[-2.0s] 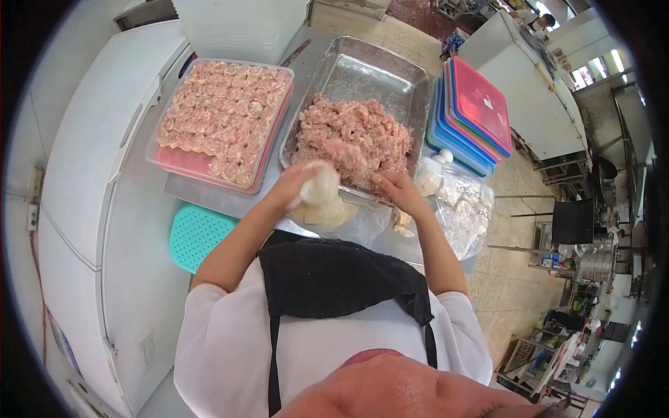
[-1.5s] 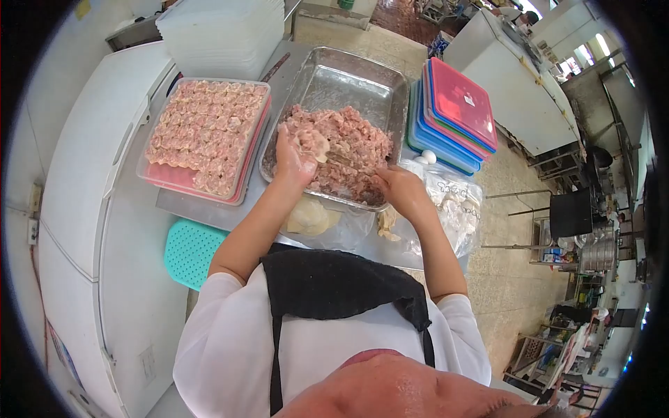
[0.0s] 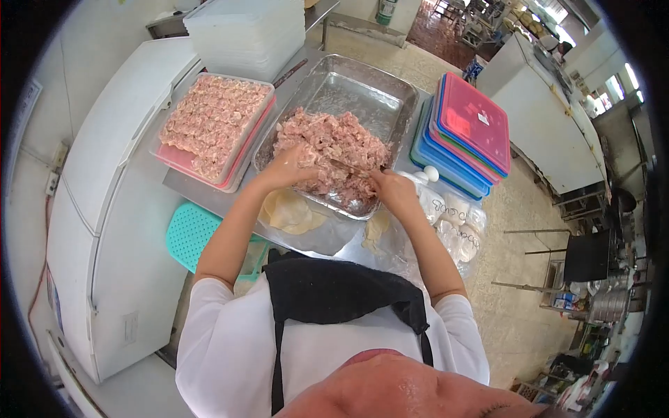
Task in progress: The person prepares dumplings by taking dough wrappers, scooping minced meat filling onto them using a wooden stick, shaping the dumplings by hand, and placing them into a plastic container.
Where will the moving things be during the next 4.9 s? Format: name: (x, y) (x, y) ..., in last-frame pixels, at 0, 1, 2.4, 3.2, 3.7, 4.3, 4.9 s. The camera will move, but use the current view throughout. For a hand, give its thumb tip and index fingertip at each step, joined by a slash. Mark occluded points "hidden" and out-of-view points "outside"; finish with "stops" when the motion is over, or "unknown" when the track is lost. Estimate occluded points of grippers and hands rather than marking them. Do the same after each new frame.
flat filling stick: (353, 167) (229, 173) (340, 202) (346, 202) (315, 185) (310, 169) (303, 153)
dumpling wrapper with filling: (306, 159) (213, 158) (192, 159) stops
dumpling wrapper with filling: hidden hidden (276, 213) (285, 194) (280, 208) (241, 201) (267, 152)
left hand: (313, 173)/(310, 145) (209, 176)/(212, 146) (217, 181)/(222, 164) (274, 191)/(276, 188) (278, 212)/(287, 204) (247, 197)/(259, 196) (257, 134)/(278, 135)
right hand: (375, 180)/(374, 174) (248, 189)/(256, 177) (362, 211)/(364, 213) (367, 206)/(372, 207) (319, 185)/(330, 191) (301, 166)/(308, 169) (304, 160)/(308, 164)

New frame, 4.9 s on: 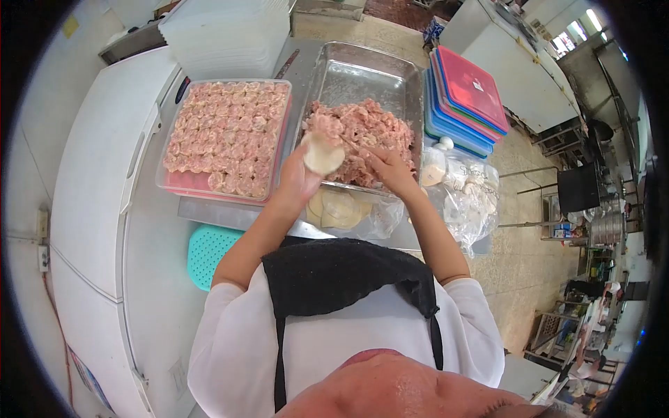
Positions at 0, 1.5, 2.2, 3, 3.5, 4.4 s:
flat filling stick: (358, 148) (402, 150) (372, 169) (355, 190) (367, 189) (390, 183)
dumpling wrapper with filling: (324, 155) (356, 149) (331, 168) (186, 175) (192, 176) (203, 178)
left hand: (302, 137)/(320, 134) (367, 156)/(355, 144) (344, 183)/(340, 163) (190, 187)/(179, 162) (199, 184)/(195, 151) (349, 211)/(349, 203)
right hand: (363, 156)/(361, 159) (418, 161)/(413, 151) (401, 185)/(398, 172) (367, 209)/(368, 198) (374, 202)/(377, 186) (405, 184)/(406, 183)

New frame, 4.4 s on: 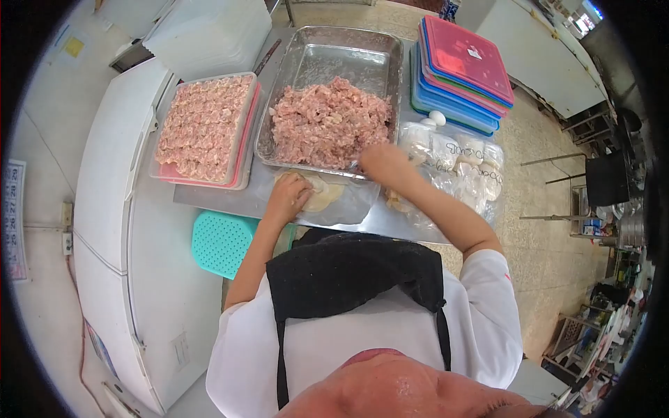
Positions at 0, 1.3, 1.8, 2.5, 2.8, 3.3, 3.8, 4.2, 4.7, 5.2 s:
flat filling stick: (352, 163) hidden (301, 108) (327, 126) (352, 121) (346, 121) (359, 122) (349, 120) (354, 133) (348, 138)
dumpling wrapper with filling: (315, 189) (287, 188) (284, 106) (301, 118) (317, 115) (306, 127) (315, 131) (313, 122) (315, 116) (324, 138)
left hand: (309, 193)/(310, 186) (287, 191)/(294, 180) (261, 92)/(285, 86) (274, 94)/(300, 91) (336, 127)/(322, 90) (319, 138)/(314, 128) (332, 141)/(326, 106) (328, 137)/(319, 108) (337, 127)/(320, 86) (331, 146)/(330, 132)
right hand: (370, 164)/(372, 163) (306, 164)/(314, 165) (313, 129)/(317, 126) (361, 140)/(356, 130) (378, 133)/(370, 142) (380, 131)/(375, 120) (394, 133)/(387, 124) (385, 129)/(382, 117) (373, 142)/(363, 153) (376, 142)/(371, 133)

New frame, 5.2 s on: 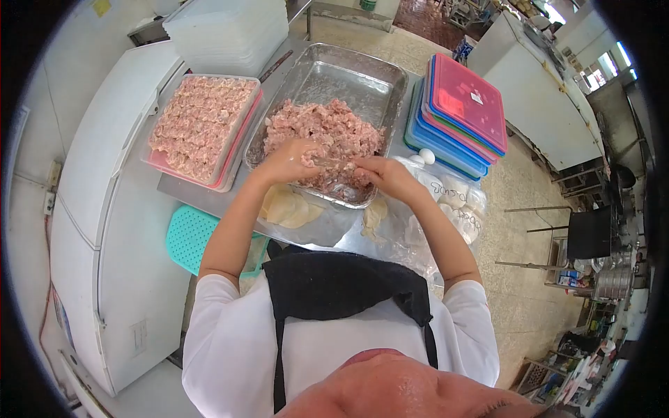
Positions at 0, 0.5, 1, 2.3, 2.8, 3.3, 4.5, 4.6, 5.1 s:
flat filling stick: (334, 163) (360, 168) (227, 173) (286, 170) (330, 183) hidden hidden hidden (303, 131)
dumpling wrapper with filling: (311, 159) (291, 153) (221, 163) hidden (166, 157) stops
dumpling wrapper with filling: hidden hidden hidden hidden (281, 209) (297, 209) (254, 179) (245, 161) (277, 121)
left hand: (316, 168)/(319, 154) (298, 168)/(296, 132) (227, 179)/(230, 152) (165, 160)/(163, 133) (266, 204)/(272, 190) (292, 205)/(293, 201) (246, 162)/(259, 162) (236, 147)/(253, 145) (252, 106)/(281, 103)
right hand: (360, 172)/(358, 162) (378, 181)/(383, 174) (257, 192)/(260, 177) (292, 194)/(300, 192) (347, 192)/(352, 195) (335, 166)/(340, 167) (293, 179)/(306, 185) (294, 173)/(301, 177) (308, 154)/(315, 148)

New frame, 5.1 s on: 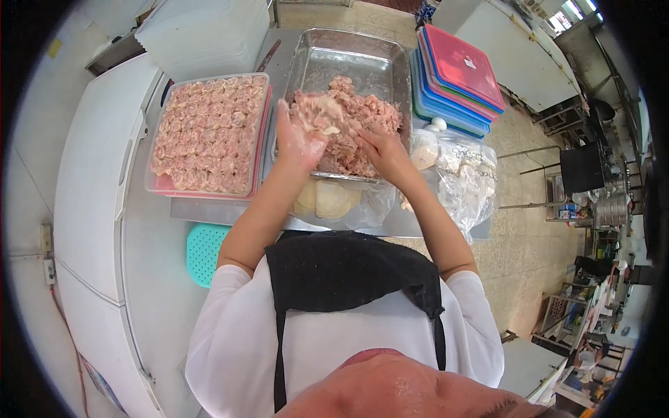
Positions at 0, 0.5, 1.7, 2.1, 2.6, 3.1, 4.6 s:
flat filling stick: (347, 120) (355, 130) (371, 136) (372, 146) (369, 138) (239, 189) (382, 164)
dumpling wrapper with filling: (319, 114) (329, 120) (331, 136) (351, 141) (311, 146) (228, 178) (166, 179)
left hand: (284, 102)/(314, 94) (296, 102)/(325, 101) (346, 148)/(339, 136) (369, 157)/(366, 135) (325, 173)/(323, 132) (241, 196)/(239, 173) (331, 207)/(336, 195)
right hand: (360, 143)/(361, 135) (389, 149)/(384, 138) (393, 142)/(387, 136) (399, 161)/(389, 151) (404, 152)/(397, 143) (277, 202)/(278, 186) (402, 166)/(410, 169)

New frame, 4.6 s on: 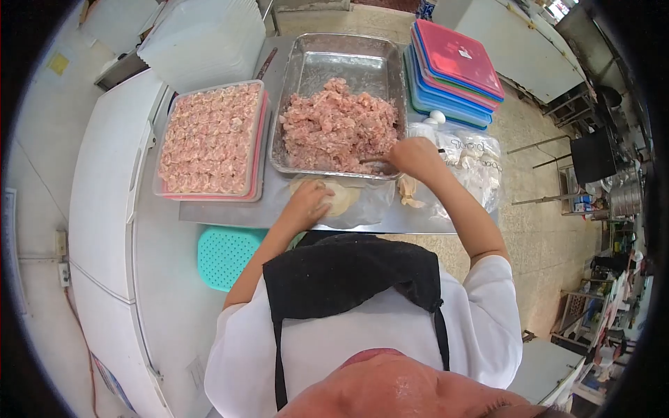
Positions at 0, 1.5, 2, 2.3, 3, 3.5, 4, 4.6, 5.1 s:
flat filling stick: (374, 159) hidden (317, 106) (335, 118) (378, 117) (373, 123) (384, 120) (357, 125) (323, 155)
dumpling wrapper with filling: (331, 199) (248, 160) (297, 104) (304, 120) (351, 115) (344, 130) (341, 125) (311, 141) (169, 172)
left hand: (327, 204)/(331, 191) (232, 157)/(234, 146) (275, 98)/(294, 88) (273, 104)/(308, 98) (360, 124)/(354, 85) (358, 141)/(348, 129) (359, 137)/(350, 108) (330, 154)/(324, 129) (174, 183)/(166, 161)
right hand: (395, 159)/(403, 161) (320, 166)/(325, 166) (328, 126)/(330, 125) (364, 139)/(358, 129) (406, 129)/(398, 131) (401, 128)/(394, 119) (415, 129)/(404, 123) (389, 140)/(386, 130) (337, 168)/(338, 157)

